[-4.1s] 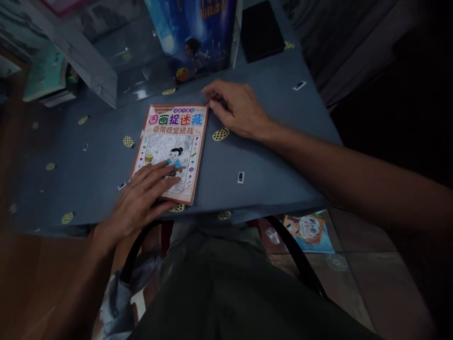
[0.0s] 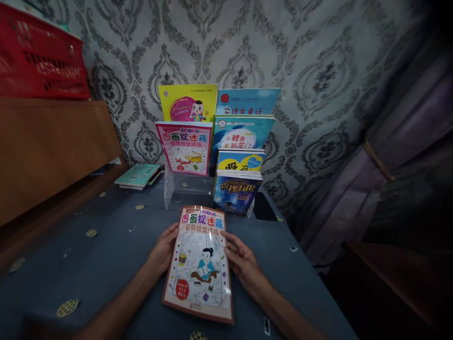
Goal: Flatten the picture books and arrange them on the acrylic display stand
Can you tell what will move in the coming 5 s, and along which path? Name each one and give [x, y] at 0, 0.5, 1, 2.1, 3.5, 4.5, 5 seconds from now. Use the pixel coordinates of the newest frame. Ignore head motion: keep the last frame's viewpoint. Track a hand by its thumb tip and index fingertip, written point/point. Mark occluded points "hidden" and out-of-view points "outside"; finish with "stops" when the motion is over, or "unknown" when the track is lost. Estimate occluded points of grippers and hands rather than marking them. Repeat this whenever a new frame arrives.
orange-bordered picture books: [200, 262] [203, 233] [202, 235] [203, 231] [183, 198] [185, 128] [184, 139]
left hand: [184, 229]/[183, 225] [181, 219]/[185, 212] [189, 242]/[189, 234] [185, 234]/[179, 222] [167, 193]/[163, 199] [160, 131]/[158, 128] [164, 139]/[162, 137]
right hand: [224, 247]/[220, 232] [231, 234]/[225, 220] [229, 249]/[221, 240] [228, 243]/[223, 234] [203, 200]/[202, 201] [211, 133]/[209, 131] [210, 140]/[207, 139]

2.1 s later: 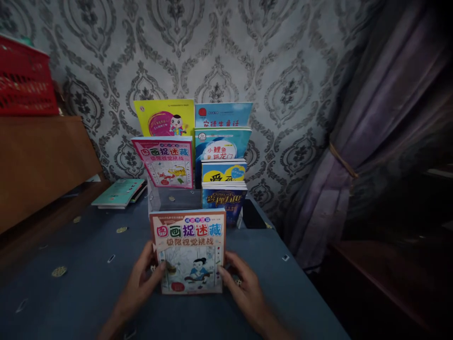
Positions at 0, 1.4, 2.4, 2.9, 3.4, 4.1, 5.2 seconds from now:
orange-bordered picture books: [190, 254] [167, 217] [162, 144] [164, 155] [166, 154] [168, 162] [169, 160]
left hand: [170, 261]/[164, 245] [148, 214]/[145, 220] [135, 148]/[133, 144] [141, 155]/[140, 152] [144, 157]/[143, 154] [147, 163]/[145, 161] [149, 154]/[150, 160]
right hand: [218, 264]/[213, 253] [188, 217]/[188, 218] [190, 148]/[187, 145] [190, 154]/[187, 152] [191, 155]/[189, 152] [193, 162]/[189, 142] [188, 162]/[181, 152]

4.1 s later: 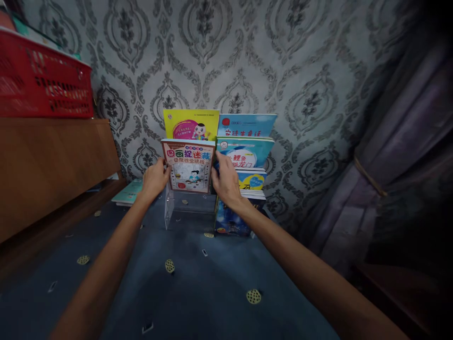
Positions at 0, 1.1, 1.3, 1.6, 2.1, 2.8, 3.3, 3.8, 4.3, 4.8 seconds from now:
left hand: [169, 167]/[167, 165] [170, 158]/[170, 163] stops
right hand: [214, 169]/[212, 149] [209, 168]/[202, 158] [210, 166]/[203, 157] [210, 167]/[203, 161] [208, 170]/[201, 162] stops

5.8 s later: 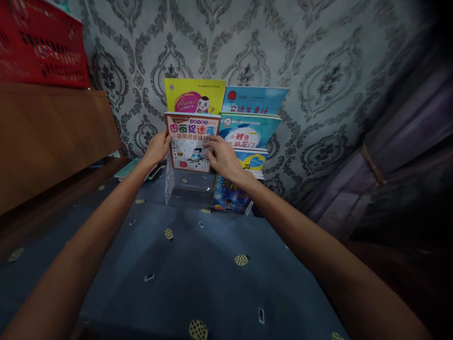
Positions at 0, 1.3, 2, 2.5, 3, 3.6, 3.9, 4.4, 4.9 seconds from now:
teal paperback book: [129, 169] [138, 169] [137, 171] [132, 186] [142, 207] [159, 242] [184, 253] [198, 255] [200, 255]
left hand: [169, 134]/[171, 137] [143, 183]/[141, 173] [139, 183]/[142, 178] [144, 203]/[145, 201] unknown
right hand: [208, 150]/[199, 148] [188, 298]/[169, 284] [178, 278]/[164, 276] [177, 280]/[165, 278] [185, 257]/[175, 252] [191, 249]/[183, 242] [200, 239]/[191, 233] [190, 252]/[185, 235] [211, 243]/[210, 228]

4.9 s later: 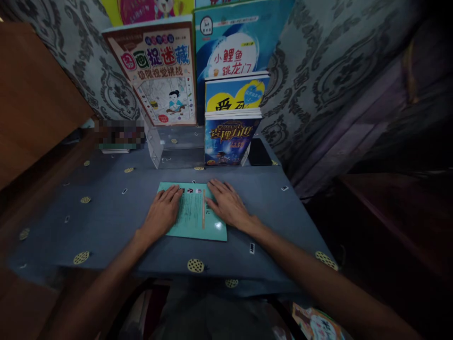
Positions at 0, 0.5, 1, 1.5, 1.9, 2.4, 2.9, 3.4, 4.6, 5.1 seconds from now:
teal paperback book: [193, 211] [191, 209] [186, 226] [176, 226] [167, 216] [166, 211] [175, 209] [175, 209] [170, 211] [170, 210]
left hand: [175, 201]/[183, 191] [179, 200]/[183, 191] [173, 197]/[172, 191] [185, 190]/[183, 186] [195, 184]/[191, 184] [203, 207]/[202, 196] [205, 204]/[204, 199] [205, 207]/[203, 200] stops
right hand: [206, 197]/[204, 185] [211, 192]/[209, 187] [204, 205]/[198, 197] [186, 237]/[184, 238] [167, 260]/[167, 263] [222, 176]/[213, 181] [216, 182]/[207, 187] [215, 182]/[209, 192] [210, 194]/[210, 203] [213, 190]/[209, 199]

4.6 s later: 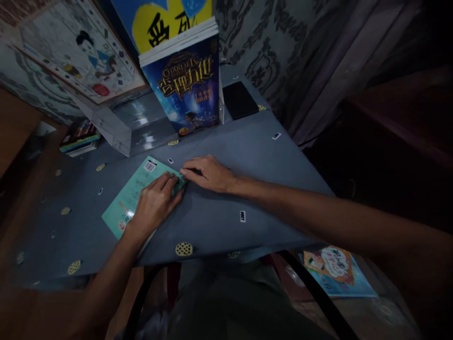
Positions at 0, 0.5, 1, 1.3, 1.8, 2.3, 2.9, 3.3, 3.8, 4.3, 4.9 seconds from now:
teal paperback book: [142, 202] [141, 202] [142, 201] [143, 201] [144, 201] [143, 202] [137, 209] [139, 211] [140, 210] [137, 211] [132, 213]
right hand: [181, 171]/[186, 181] [180, 166]/[181, 176] [181, 162]/[182, 174] [182, 160]/[182, 171] [182, 159]/[181, 170] [182, 159]/[181, 170] [180, 163]/[177, 169] [179, 165]/[178, 169] [178, 171]/[177, 175] [181, 190]/[183, 189] [180, 184]/[175, 179]

